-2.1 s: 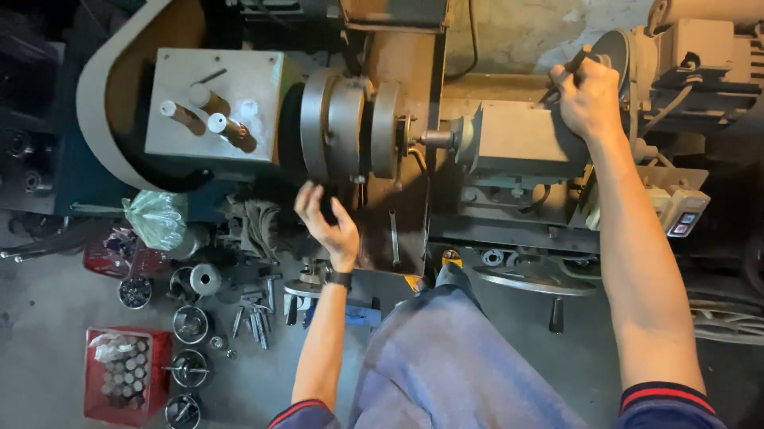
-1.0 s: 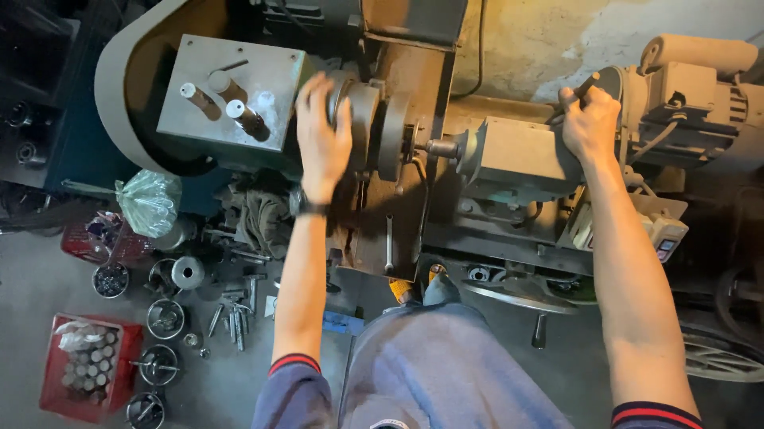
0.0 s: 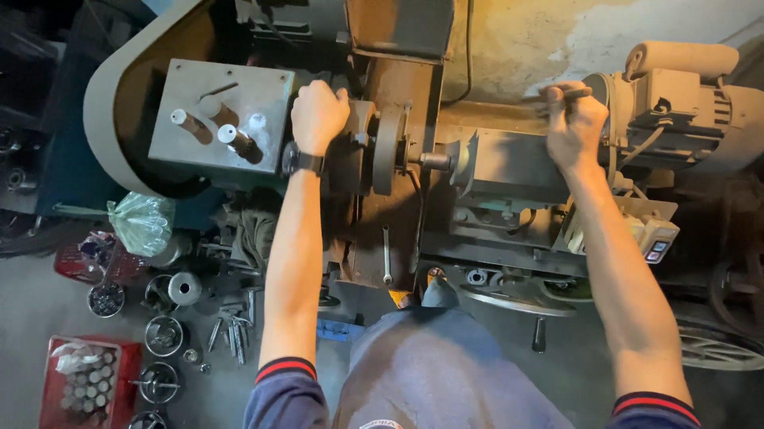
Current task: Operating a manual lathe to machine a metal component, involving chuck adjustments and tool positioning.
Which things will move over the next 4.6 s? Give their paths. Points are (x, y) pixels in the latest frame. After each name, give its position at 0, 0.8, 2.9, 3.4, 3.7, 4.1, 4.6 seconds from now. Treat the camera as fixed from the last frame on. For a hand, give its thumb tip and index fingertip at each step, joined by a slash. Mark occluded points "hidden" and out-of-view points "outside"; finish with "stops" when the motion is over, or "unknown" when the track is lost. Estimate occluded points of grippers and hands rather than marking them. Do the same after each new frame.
round metal lathe chuck: (356, 145) (358, 146) (358, 164) (358, 164) (358, 164) (358, 164) (361, 148)
T-handle chuck key: (566, 98) (485, 62) hidden hidden hidden (566, 112) (571, 113)
left hand: (341, 89)/(331, 99) (344, 92)/(317, 95) (274, 298)/(279, 303) (275, 298)/(276, 296) (274, 296)/(278, 297) (326, 186)/(318, 166) (336, 139)/(319, 122)
right hand: (556, 86)/(545, 91) (491, 53)/(483, 57) unknown

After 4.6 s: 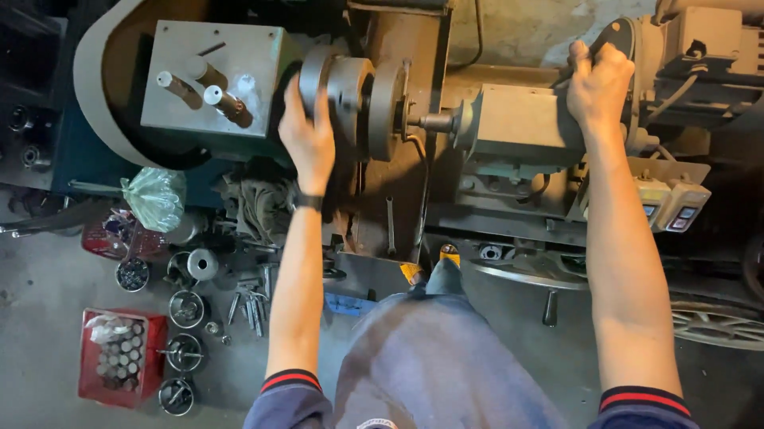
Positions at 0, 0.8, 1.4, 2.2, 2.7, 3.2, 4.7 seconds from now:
round metal lathe chuck: (351, 106) (349, 106) (349, 109) (348, 106) (347, 106) (354, 101) (350, 87)
T-handle chuck key: (587, 60) (588, 53) (596, 98) hidden hidden hidden hidden
small silver wrench: (390, 226) (390, 226) (390, 226) (390, 226) (390, 226) (395, 211) (424, 143)
left hand: (321, 95)/(302, 75) (335, 46)/(314, 52) (324, 208)/(313, 195) (316, 101)/(295, 82) (311, 161)/(296, 146) (332, 46)/(318, 55) (319, 61)/(308, 52)
right hand: (580, 41)/(594, 75) (578, 41)/(596, 75) (626, 99)/(602, 92) (419, 225)/(408, 220) (404, 217)/(399, 207) (390, 190)/(397, 179) (422, 142)/(424, 141)

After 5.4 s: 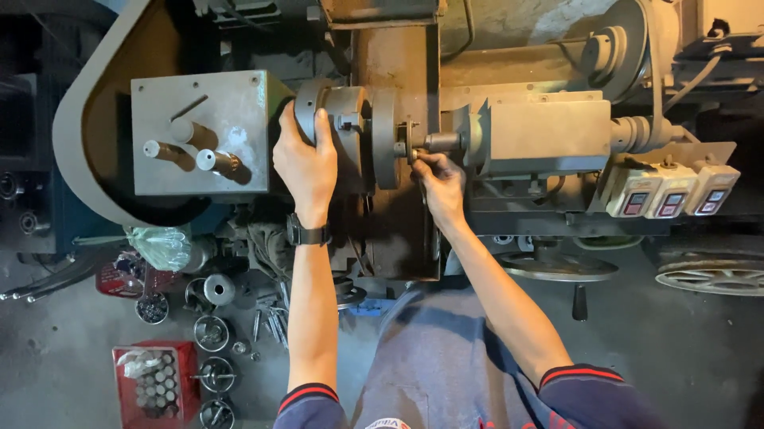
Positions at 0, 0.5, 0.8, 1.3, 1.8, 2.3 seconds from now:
small silver wrench: (420, 160) (428, 164) (426, 161) (418, 158) (420, 178) (417, 240)
left hand: (319, 111)/(296, 103) (317, 145)/(289, 128) (329, 182)/(291, 167) (316, 120)/(292, 106) (318, 113)/(296, 102) outside
right hand: (412, 158)/(415, 156) (428, 167)/(429, 164) (425, 163)/(427, 159) (411, 159)/(417, 152) (420, 175)/(426, 172) (567, 96)/(578, 91)

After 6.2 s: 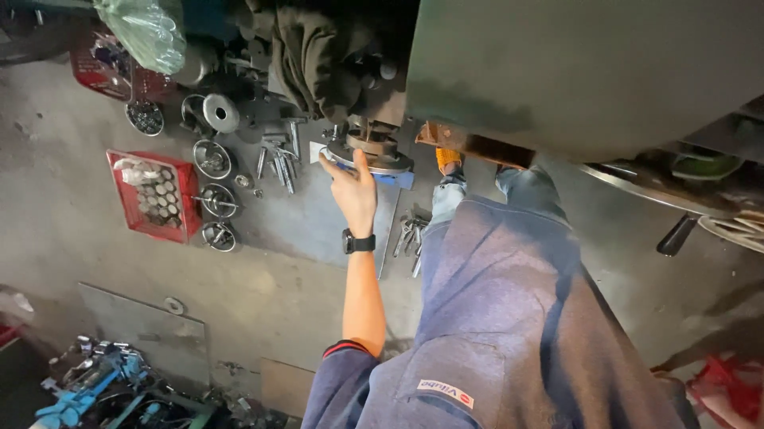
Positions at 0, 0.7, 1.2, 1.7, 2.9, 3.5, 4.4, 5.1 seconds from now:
small metal handwheel: (368, 161) (378, 161) (476, 241) (476, 241) (381, 175) (377, 167) stops
left hand: (357, 154)/(323, 158) (345, 150)/(336, 146) (533, 251)/(533, 239) outside (357, 167)/(322, 177) (354, 167)/(327, 167) stops

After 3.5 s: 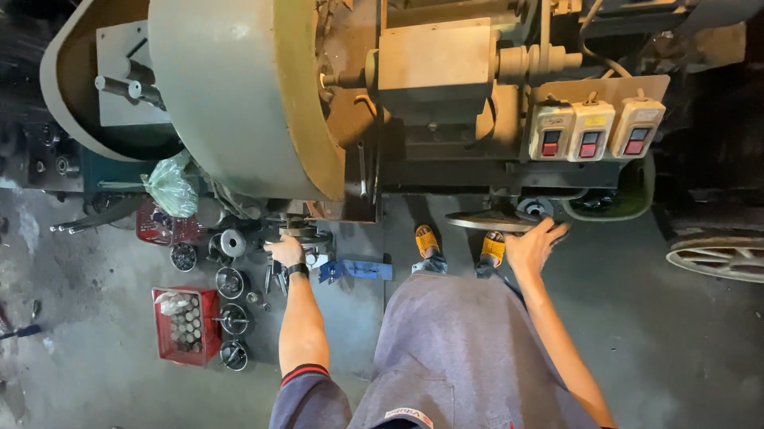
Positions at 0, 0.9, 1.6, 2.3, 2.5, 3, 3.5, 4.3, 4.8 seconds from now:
small metal handwheel: (300, 240) (300, 240) (302, 241) (302, 240) (302, 241) (294, 241) (283, 243) (283, 248) (285, 250)
left hand: (282, 241)/(264, 245) (282, 243)/(265, 247) (282, 242)/(270, 246) (281, 241)/(271, 246) (282, 242)/(272, 247) (284, 238)/(264, 249) (306, 243)/(268, 246) (303, 243)/(267, 246) (309, 247)/(271, 247)
right hand: (508, 236)/(543, 222) (517, 238)/(539, 227) (516, 238)/(542, 225) (519, 238)/(542, 224) (520, 240)/(543, 224) (539, 230)/(547, 236) (484, 243)/(488, 245) (544, 243)/(547, 245) (469, 243)/(475, 244)

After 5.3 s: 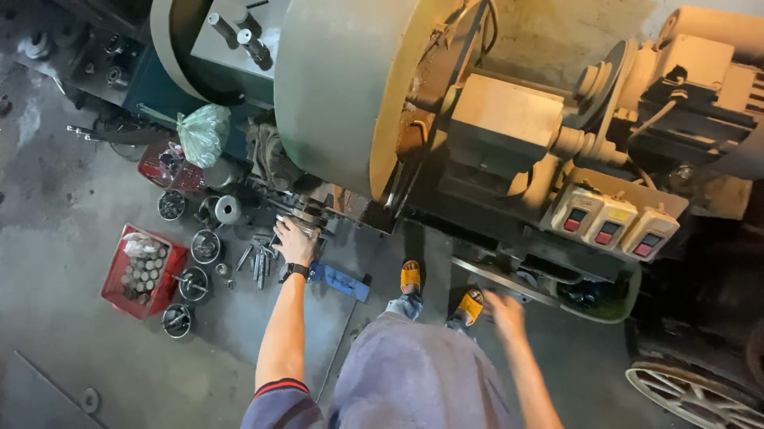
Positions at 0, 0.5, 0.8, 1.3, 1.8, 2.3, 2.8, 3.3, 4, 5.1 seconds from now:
left hand: (319, 232)/(284, 218) (316, 230)/(283, 214) (319, 232)/(284, 216) (316, 232)/(285, 216) (314, 229)/(287, 213) (314, 231)/(289, 217) (310, 231)/(287, 215) (326, 270)/(309, 255) (454, 296)/(452, 277) (448, 278)/(447, 261)
right hand: (484, 292)/(488, 298) (533, 308)/(536, 314) (457, 275)/(461, 282) (496, 295)/(497, 300) (533, 310)/(535, 315) (442, 269)/(445, 278) (534, 308)/(534, 314) (487, 290)/(485, 295) (515, 304)/(519, 304) (537, 318)/(533, 330)

